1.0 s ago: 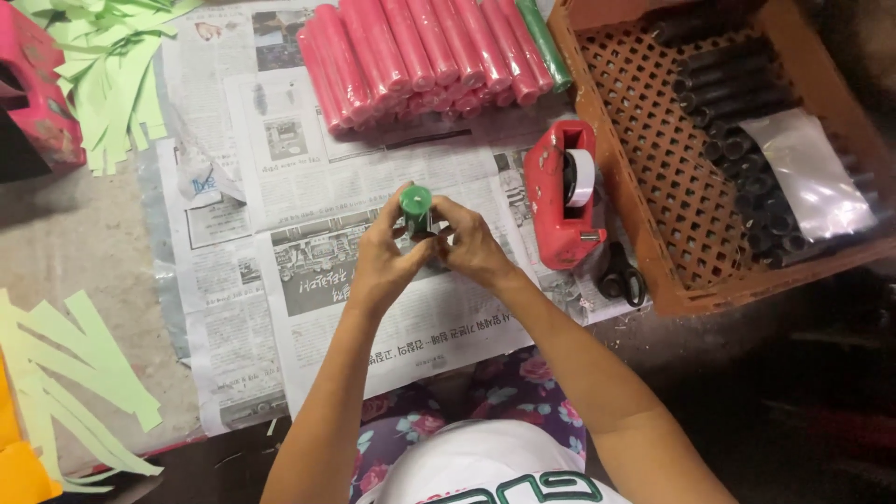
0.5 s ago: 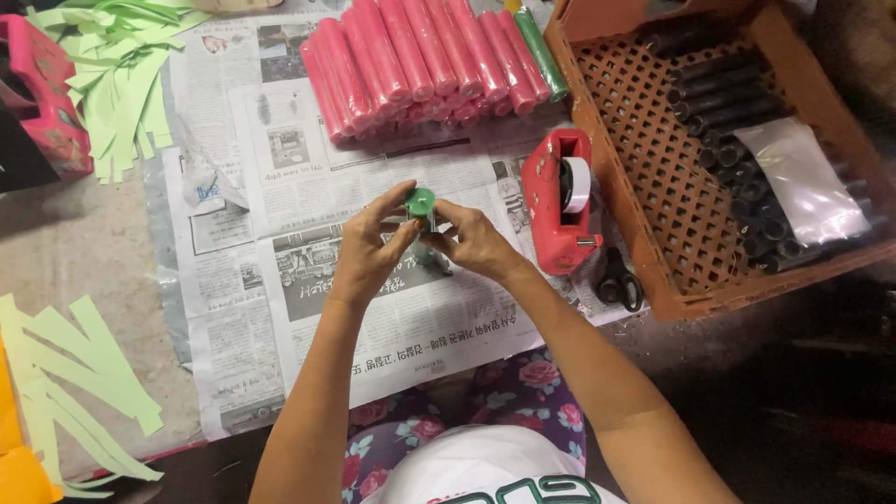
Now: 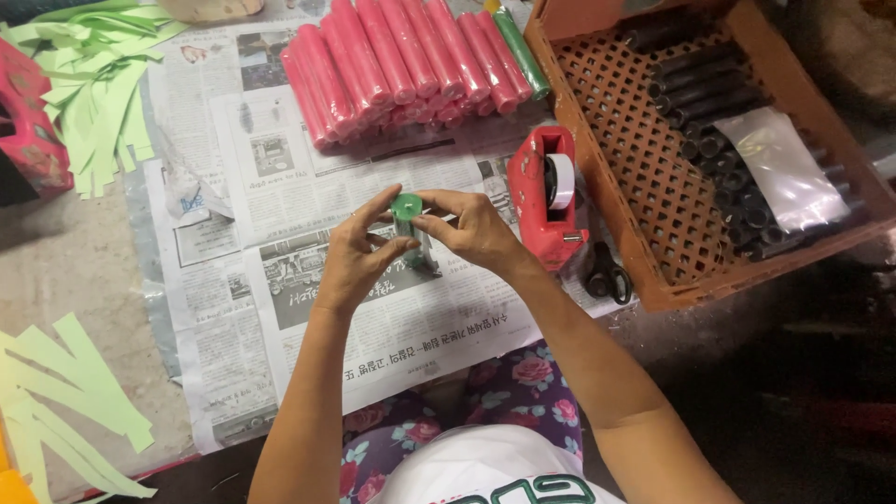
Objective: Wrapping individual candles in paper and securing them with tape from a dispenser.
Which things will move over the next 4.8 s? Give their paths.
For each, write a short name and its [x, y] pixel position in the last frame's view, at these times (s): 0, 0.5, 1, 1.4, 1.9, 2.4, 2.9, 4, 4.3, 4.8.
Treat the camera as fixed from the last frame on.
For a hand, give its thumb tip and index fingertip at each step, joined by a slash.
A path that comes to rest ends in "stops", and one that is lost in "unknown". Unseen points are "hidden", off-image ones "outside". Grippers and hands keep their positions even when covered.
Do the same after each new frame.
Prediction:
left hand: [418, 244]/[397, 189] [427, 233]/[407, 201] [428, 237]/[411, 208] [432, 235]/[415, 207] [428, 224]/[408, 193] [421, 215]/[408, 185] [418, 218]/[411, 187] [442, 245]/[425, 216] [434, 252]/[422, 204] [442, 237]/[419, 206]
right hand: [415, 218]/[404, 197] [423, 220]/[417, 190] [586, 216]/[587, 219] [589, 226]/[590, 232] [505, 253]/[497, 258] [434, 173]/[410, 187] [421, 174]/[407, 179] [408, 201]/[415, 183] [416, 210]/[406, 184] [577, 221]/[573, 223]

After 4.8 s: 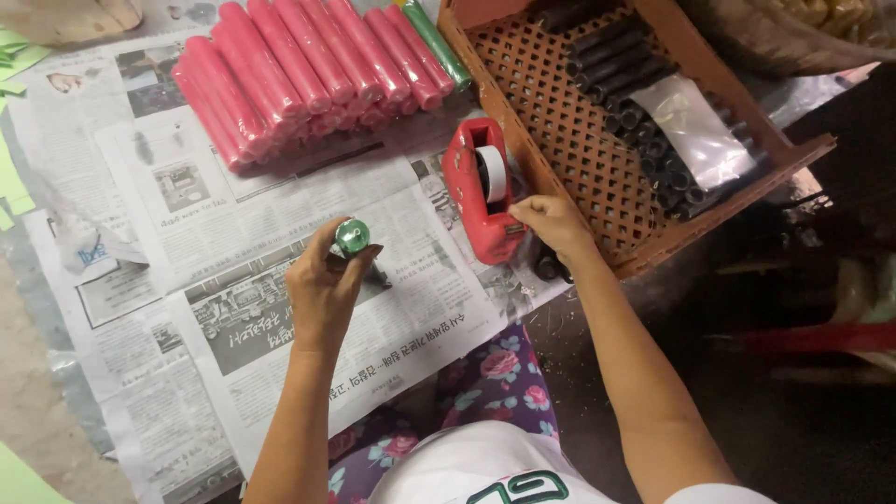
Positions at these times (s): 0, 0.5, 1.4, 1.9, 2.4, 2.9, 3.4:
green candle in clear wrapper: [357, 251] [352, 239] [340, 235] [363, 241] [357, 243] [359, 124] [408, 32]
left hand: [378, 249]/[348, 220] [366, 224]/[332, 209] [377, 237]/[335, 199] [381, 238]/[361, 210] [375, 248]/[356, 207] [319, 239]/[275, 203] [348, 333]/[333, 313]
right hand: [514, 209]/[511, 211] [518, 253]/[517, 256] [356, 194]/[337, 207] [347, 207]/[363, 173] [357, 191]/[351, 186] [360, 177]/[380, 148] [435, 67]/[429, 55]

